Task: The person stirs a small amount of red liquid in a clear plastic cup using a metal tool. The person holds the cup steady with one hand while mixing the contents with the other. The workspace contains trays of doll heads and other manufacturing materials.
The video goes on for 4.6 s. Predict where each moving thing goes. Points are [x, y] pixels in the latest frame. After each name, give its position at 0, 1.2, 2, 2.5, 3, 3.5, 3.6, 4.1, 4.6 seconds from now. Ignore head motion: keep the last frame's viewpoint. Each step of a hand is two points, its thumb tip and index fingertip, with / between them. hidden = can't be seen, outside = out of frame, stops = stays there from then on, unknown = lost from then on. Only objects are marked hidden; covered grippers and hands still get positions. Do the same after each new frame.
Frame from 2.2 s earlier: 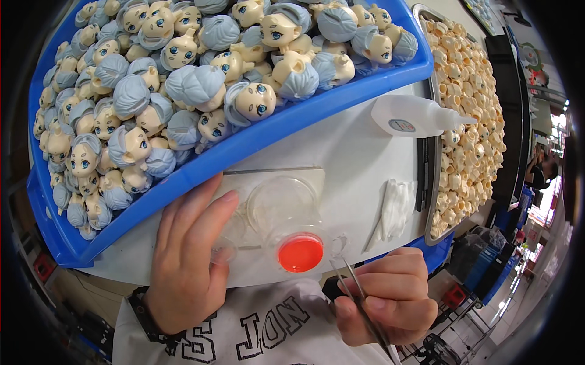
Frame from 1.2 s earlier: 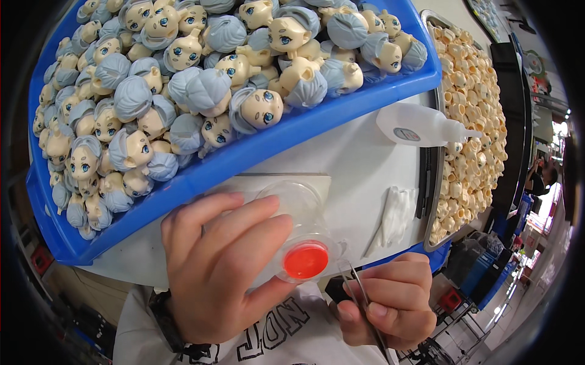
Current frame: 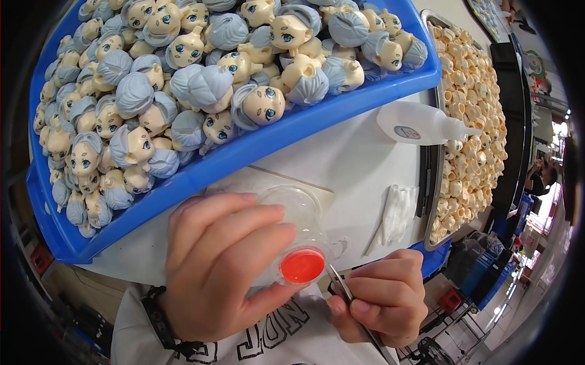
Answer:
metal tweezers: [356, 308] [359, 312] [358, 312] [355, 318] stops
small red cap: [302, 266] [311, 277] [306, 276] stops
left hand: [298, 281]/[280, 231] [303, 291]/[300, 248] [300, 291]/[293, 243] [302, 294]/[295, 251] [302, 295]/[295, 253] [305, 296]/[294, 251] [307, 302]/[295, 254] [307, 296]/[303, 259] [307, 293]/[307, 247]

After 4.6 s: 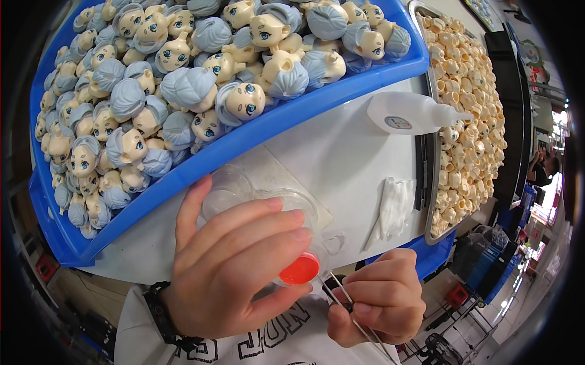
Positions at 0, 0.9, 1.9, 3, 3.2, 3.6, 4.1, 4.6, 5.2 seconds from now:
small red cap: [299, 268] [300, 267] [298, 268] [299, 269] [298, 268] [305, 283] [302, 271] [304, 272] [304, 267]
left hand: [303, 288]/[295, 239] [305, 287]/[296, 236] [305, 291]/[294, 237] [307, 288]/[291, 245] [305, 288]/[289, 246] [301, 292]/[295, 232] [301, 300]/[293, 247] [305, 299]/[290, 245] [290, 282]/[296, 239]
right hand: [327, 298]/[360, 310] [319, 296]/[351, 305] [325, 297]/[353, 301] [310, 290]/[344, 305] [310, 290]/[346, 304] [325, 303]/[362, 314] [323, 301]/[351, 312] [324, 304]/[352, 312] [321, 300]/[354, 305]

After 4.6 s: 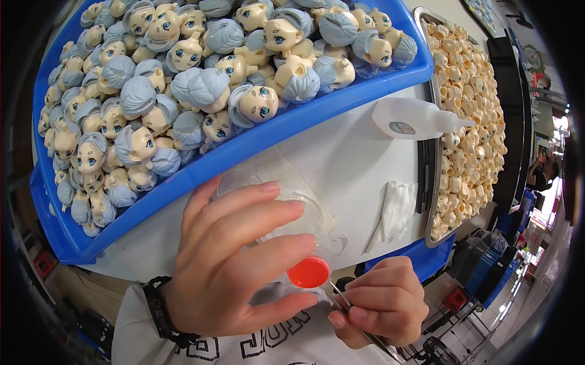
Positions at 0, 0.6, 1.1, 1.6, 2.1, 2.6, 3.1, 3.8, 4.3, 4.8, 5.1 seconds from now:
metal tweezers: [357, 318] [361, 315] [365, 315] [364, 315] [364, 317] [364, 316] [373, 318] [368, 318] [366, 319] [363, 314] [363, 314]
left hand: [308, 299]/[297, 245] [294, 283]/[302, 239] [298, 287]/[299, 246] [313, 295]/[308, 264] unknown
right hand: [327, 304]/[355, 312] [324, 300]/[357, 304] [329, 302]/[359, 302] [328, 303]/[359, 299] [326, 306]/[359, 300] [328, 306]/[360, 300] [341, 301]/[376, 300] [333, 303]/[368, 301] [332, 303]/[361, 303] [330, 300]/[359, 302] [325, 299]/[356, 306]

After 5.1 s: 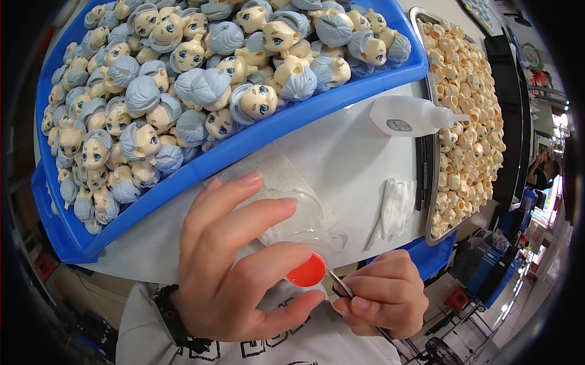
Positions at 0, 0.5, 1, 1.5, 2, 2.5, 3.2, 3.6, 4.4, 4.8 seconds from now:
left hand: [312, 292]/[294, 253] [313, 296]/[296, 255] [294, 290]/[292, 256] [296, 290]/[295, 256] [305, 319]/[279, 254] [303, 301]/[285, 257] [309, 306]/[295, 269] [314, 328]/[297, 265] [299, 283]/[307, 267] [297, 280]/[307, 266]
right hand: [325, 296]/[356, 303] [323, 302]/[357, 309] [325, 302]/[358, 312] [325, 302]/[356, 316] [327, 295]/[356, 308] [323, 289]/[353, 300] [329, 294]/[354, 301] [326, 294]/[354, 299] [325, 296]/[355, 297] [331, 299]/[361, 299]

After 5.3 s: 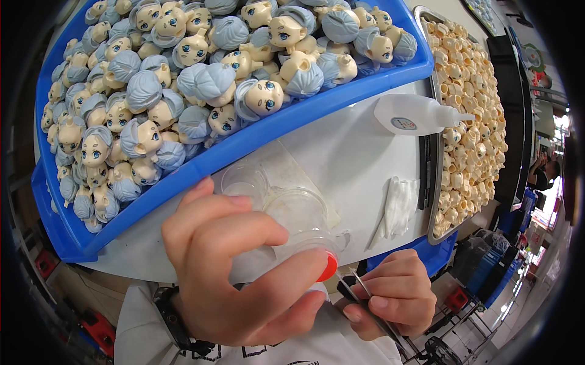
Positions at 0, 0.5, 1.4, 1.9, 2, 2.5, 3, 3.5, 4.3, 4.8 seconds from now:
metal tweezers: [375, 309] [370, 311] [370, 309] [370, 308] [371, 307] [372, 309] [378, 315] [358, 318] [353, 314] [353, 314]

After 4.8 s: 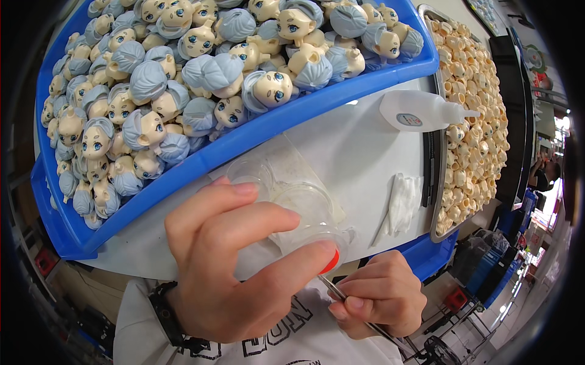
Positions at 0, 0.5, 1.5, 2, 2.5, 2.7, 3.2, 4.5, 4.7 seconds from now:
metal tweezers: [358, 311] [353, 314] [361, 317] [349, 319] [352, 324] [357, 320] [350, 320] [360, 330] [351, 320]
left hand: [300, 275]/[312, 252] [298, 285]/[310, 254] [292, 275]/[314, 250] stops
right hand: [326, 294]/[354, 300] [333, 290]/[354, 301] [338, 303]/[365, 310] [329, 296]/[345, 309] [335, 301]/[359, 318] [334, 302]/[375, 311] [328, 297]/[365, 318] [332, 305]/[370, 320] [330, 299]/[364, 309]

